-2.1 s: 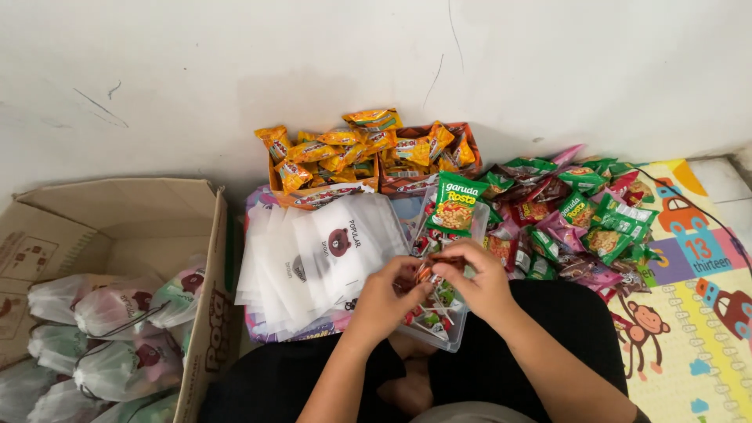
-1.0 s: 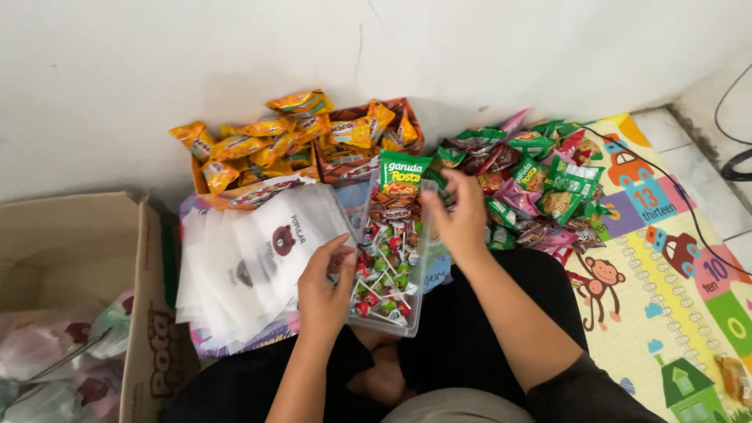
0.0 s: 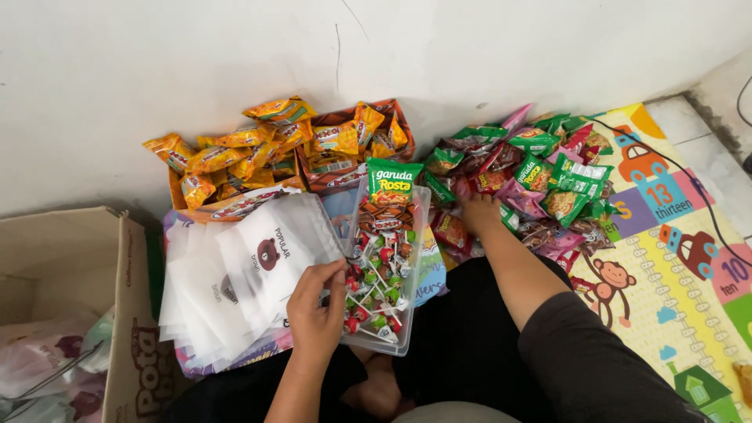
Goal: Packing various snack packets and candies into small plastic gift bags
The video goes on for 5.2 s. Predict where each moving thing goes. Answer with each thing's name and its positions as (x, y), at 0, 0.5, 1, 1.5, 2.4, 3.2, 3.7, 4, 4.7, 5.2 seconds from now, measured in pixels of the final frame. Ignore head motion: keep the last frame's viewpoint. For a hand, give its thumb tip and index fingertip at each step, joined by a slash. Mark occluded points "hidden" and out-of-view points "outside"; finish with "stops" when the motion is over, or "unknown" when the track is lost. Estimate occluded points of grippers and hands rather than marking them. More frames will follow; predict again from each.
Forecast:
pink Hello Panda packet: hidden (489, 163) (330, 290) (325, 303) (360, 243) (344, 257) stops
green Garuda Rosta packet: (391, 183) (391, 183) (391, 183) (391, 183) (391, 183) (391, 183) (391, 183) (393, 184) (367, 264) (333, 256)
frosted drawstring bag with bear print: (274, 250) (274, 250) (274, 250) (274, 250) (276, 254) (313, 251) (309, 242) (313, 249) (303, 246) (318, 249)
left hand: (339, 274)/(345, 263) (341, 278)/(346, 266) (371, 285)/(354, 253) (368, 289)/(357, 269) (334, 276)/(322, 244) (364, 292)/(353, 251) (316, 284)/(318, 281) (317, 283)/(320, 253) (329, 289)/(319, 256) (366, 311)/(376, 280)
right hand: (467, 212)/(461, 183) (497, 167)/(502, 159) (413, 260)/(386, 220) (369, 284)/(389, 228) (386, 236)/(393, 212) (364, 239)/(364, 216) (382, 244)/(370, 239) (405, 184)/(405, 166) (383, 265)/(406, 225) (373, 274)/(376, 282)

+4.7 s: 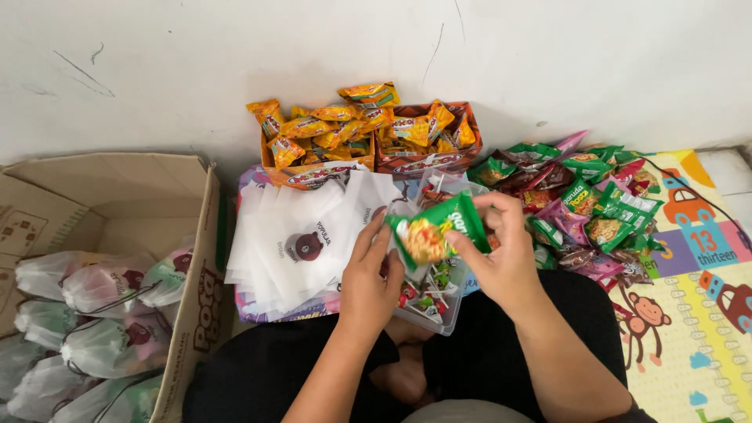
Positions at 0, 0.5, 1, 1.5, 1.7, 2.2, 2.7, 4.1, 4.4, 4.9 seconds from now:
pink Hello Panda packet: (446, 201) (446, 201) (446, 201) (446, 201) (446, 201) (454, 232) (472, 208) (430, 220) (418, 218) (405, 221)
green Garuda Rosta packet: (437, 230) (397, 227) (400, 243) (332, 220) (312, 212) (328, 217) (341, 214) (391, 246) (384, 242) (373, 236)
frosted drawstring bag with bear print: (376, 209) (388, 215) (408, 238) (339, 202) (315, 179) (336, 195) (348, 198) (415, 237) stops
left hand: (392, 253)/(390, 220) (427, 275)/(442, 247) (325, 218)/(351, 212) (314, 225)/(316, 208) (292, 222)/(297, 204) (310, 224)/(310, 209) (336, 223)/(322, 205) (408, 271)/(387, 233) (415, 259)/(362, 207) (411, 271)/(378, 219)
right hand: (449, 237)/(477, 203) (429, 250)/(429, 259) (436, 242)/(433, 236) (471, 214)/(466, 205) (461, 221)/(464, 205) (431, 250)/(431, 218) (462, 225)/(467, 202) (448, 264)/(440, 240) (439, 257)/(433, 236) (441, 249)/(429, 217)

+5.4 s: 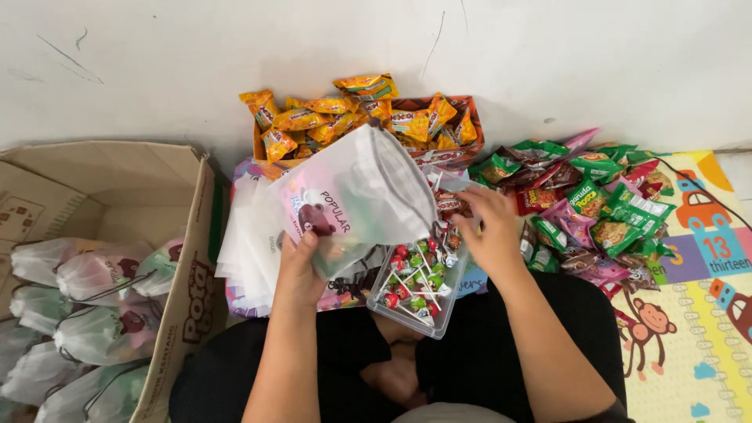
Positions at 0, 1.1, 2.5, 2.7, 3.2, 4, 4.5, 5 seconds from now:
pink Hello Panda packet: (308, 200) (363, 244) (312, 234) (313, 230) (314, 226) (362, 226) hidden hidden
green Garuda Rosta packet: (350, 233) hidden (372, 282) (374, 282) (375, 258) (395, 251) (434, 265) (415, 258)
frosted drawstring bag with bear print: (350, 200) (404, 248) (370, 276) (370, 273) (368, 252) (401, 241) (442, 243) (424, 240)
left hand: (315, 222)/(317, 210) (382, 285)/(369, 230) (313, 260)/(326, 214) (314, 259)/(328, 216) (316, 250)/(334, 215) (355, 246)/(386, 226) (395, 244)/(409, 248) (420, 284)/(398, 238)
right hand: (454, 216)/(458, 193) (462, 254)/(497, 235) (444, 230)/(439, 228) (455, 222)/(448, 221) (449, 227)/(452, 213) (462, 321)/(434, 254) (451, 217)/(462, 205) (458, 215)/(473, 216)

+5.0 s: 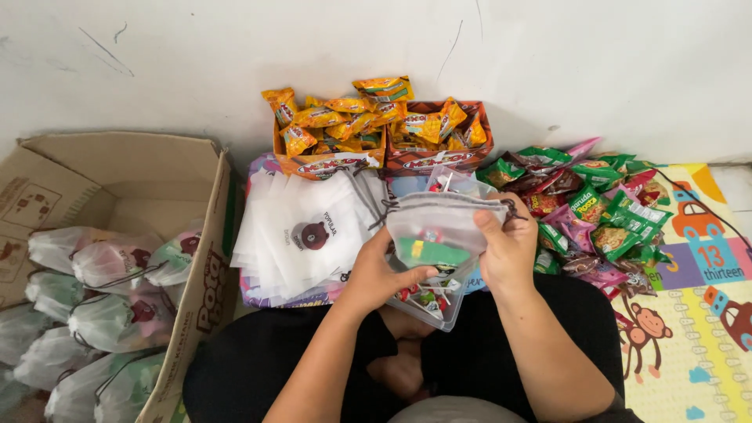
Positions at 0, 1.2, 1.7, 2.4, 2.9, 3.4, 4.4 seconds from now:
pink Hello Panda packet: hidden hidden hidden hidden (411, 197) (406, 242) (415, 272)
frosted drawstring bag with bear print: (441, 233) (417, 237) (417, 244) (431, 237) (447, 195) (434, 223) (432, 261)
left hand: (436, 275)/(415, 231) (320, 226)/(336, 219) (293, 216)/(308, 221) (423, 275)/(409, 225) (446, 280)/(427, 210) (423, 274)/(399, 223) (425, 307)/(416, 241)
right hand: (475, 210)/(488, 211) (553, 203)/(519, 191) (566, 179)/(533, 189) (442, 210)/(450, 200) (410, 223)/(433, 194) (449, 256)/(440, 199) (459, 243)/(456, 222)

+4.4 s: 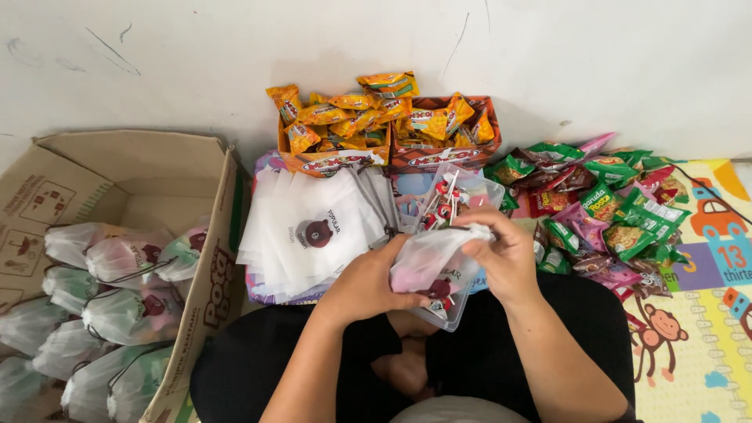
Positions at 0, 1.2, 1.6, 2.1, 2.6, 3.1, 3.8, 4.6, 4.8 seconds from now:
pink Hello Panda packet: (417, 273) (156, 238) (142, 227) hidden hidden hidden hidden hidden hidden
frosted drawstring bag with bear print: (435, 262) (102, 218) (120, 219) (160, 199) stops
green Garuda Rosta packet: hidden hidden hidden hidden hidden hidden (471, 249) (446, 251) (439, 249)
left hand: (427, 308)/(419, 241) (147, 239)/(72, 231) (87, 218)/(75, 237) (189, 237)/(170, 234) (324, 220)/(316, 193) (432, 242)/(434, 219) (466, 280)/(450, 220) (451, 257)/(428, 252) (440, 252)/(420, 250)
right hand: (462, 244)/(460, 222) (544, 199)/(525, 196) (491, 201)/(477, 201) (478, 201)/(469, 198) (618, 180)/(623, 175) (510, 209)/(511, 203) (497, 231)/(495, 238) (454, 240)/(450, 238) (446, 256)/(442, 236)

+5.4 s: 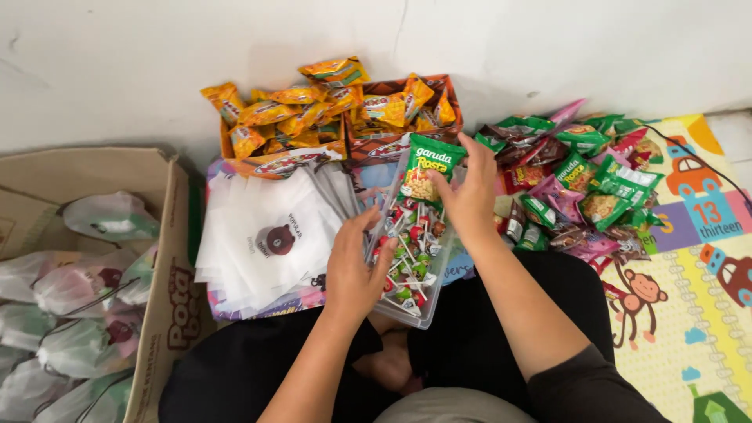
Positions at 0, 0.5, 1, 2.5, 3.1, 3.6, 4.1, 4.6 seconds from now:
brown Hello Panda packet: hidden (479, 182) (476, 179) (383, 222) (393, 229) (399, 256) (424, 207) (426, 187)
left hand: (396, 240)/(377, 209) (392, 236)/(380, 212) (392, 242)/(390, 224) (380, 237)/(370, 217) (396, 244)/(379, 227) (357, 237)/(359, 251) (356, 231)/(351, 224) (385, 238)/(383, 222)
right hand: (426, 170)/(461, 134) (494, 197)/(497, 190) (466, 196)/(458, 185) (394, 252)/(403, 233) (400, 234)/(406, 219) (426, 216)/(425, 239) (416, 224)/(429, 189) (428, 187)/(437, 159)

